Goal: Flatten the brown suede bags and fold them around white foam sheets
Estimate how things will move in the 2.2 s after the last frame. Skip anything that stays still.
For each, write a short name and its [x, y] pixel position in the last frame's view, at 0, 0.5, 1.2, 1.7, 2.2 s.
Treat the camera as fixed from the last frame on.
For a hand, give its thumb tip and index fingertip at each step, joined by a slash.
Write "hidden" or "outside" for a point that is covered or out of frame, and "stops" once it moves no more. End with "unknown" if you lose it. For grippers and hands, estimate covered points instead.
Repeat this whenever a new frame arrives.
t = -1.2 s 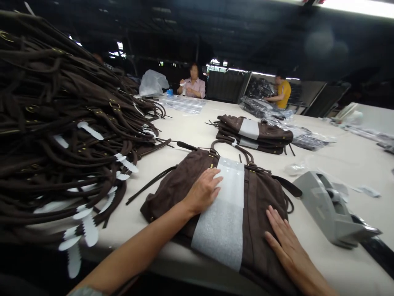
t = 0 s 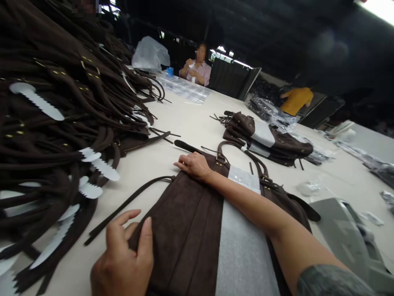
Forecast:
brown suede bag with white foam band: [231, 234] [221, 233] [246, 253] [261, 262] [365, 231]
right hand: [174, 164]/[181, 165] [180, 160]/[180, 153] [343, 285]/[320, 260] [358, 265]/[355, 278] unknown

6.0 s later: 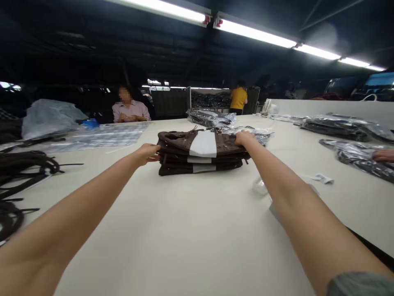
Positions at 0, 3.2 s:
brown suede bag with white foam band: [202, 144] [214, 153]
right hand: [235, 143]/[236, 139] outside

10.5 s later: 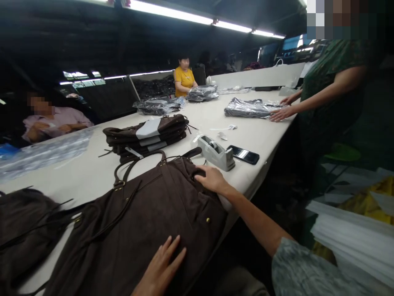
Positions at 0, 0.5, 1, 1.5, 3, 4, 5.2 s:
brown suede bag: [142, 234] [153, 217] [158, 215] [147, 224] [154, 229] [154, 223] [150, 220]
left hand: [175, 284]/[182, 250] [191, 172]/[182, 178] [159, 158]/[154, 163] [152, 173]/[144, 169] unknown
right hand: [196, 179]/[193, 168] [212, 177]/[200, 177] [187, 184]/[185, 185] [168, 185]/[173, 171] [199, 190]/[199, 175] [208, 149]/[202, 147] [219, 192]/[213, 204]

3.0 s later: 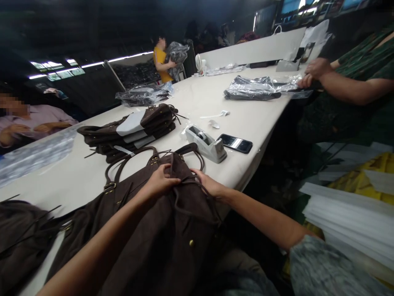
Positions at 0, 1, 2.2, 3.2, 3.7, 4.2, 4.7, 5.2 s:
brown suede bag: [139, 234] [137, 229] [131, 227] [134, 221] [130, 235] [126, 242] [137, 228] [142, 225]
right hand: [186, 188]/[187, 170] [192, 143]/[186, 141] [204, 190]/[200, 202] [191, 204]/[203, 212] [214, 214]/[228, 230] [187, 162]/[186, 160] [179, 160]/[181, 160] [187, 152]/[190, 152]

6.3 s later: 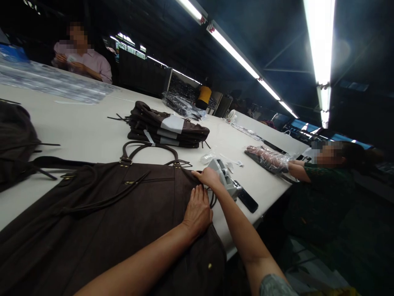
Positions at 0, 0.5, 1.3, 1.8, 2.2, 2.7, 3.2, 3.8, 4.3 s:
brown suede bag: [123, 226] [119, 255] [127, 256] [121, 250] [116, 259] [123, 259] [127, 244] [119, 258] [122, 273]
left hand: [207, 209]/[206, 189] [214, 211]/[205, 192] [47, 248]/[34, 242] [44, 253]/[48, 243] outside/[46, 255] [40, 265]/[66, 245] [44, 271]/[71, 245] outside/[16, 293] outside
right hand: [193, 172]/[201, 178] [196, 175]/[198, 178] [127, 168]/[128, 173] [106, 162]/[107, 156] [114, 169]/[102, 170] [82, 191]/[82, 183] [73, 191]/[91, 186] [102, 163]/[112, 162] [87, 196]/[73, 205]

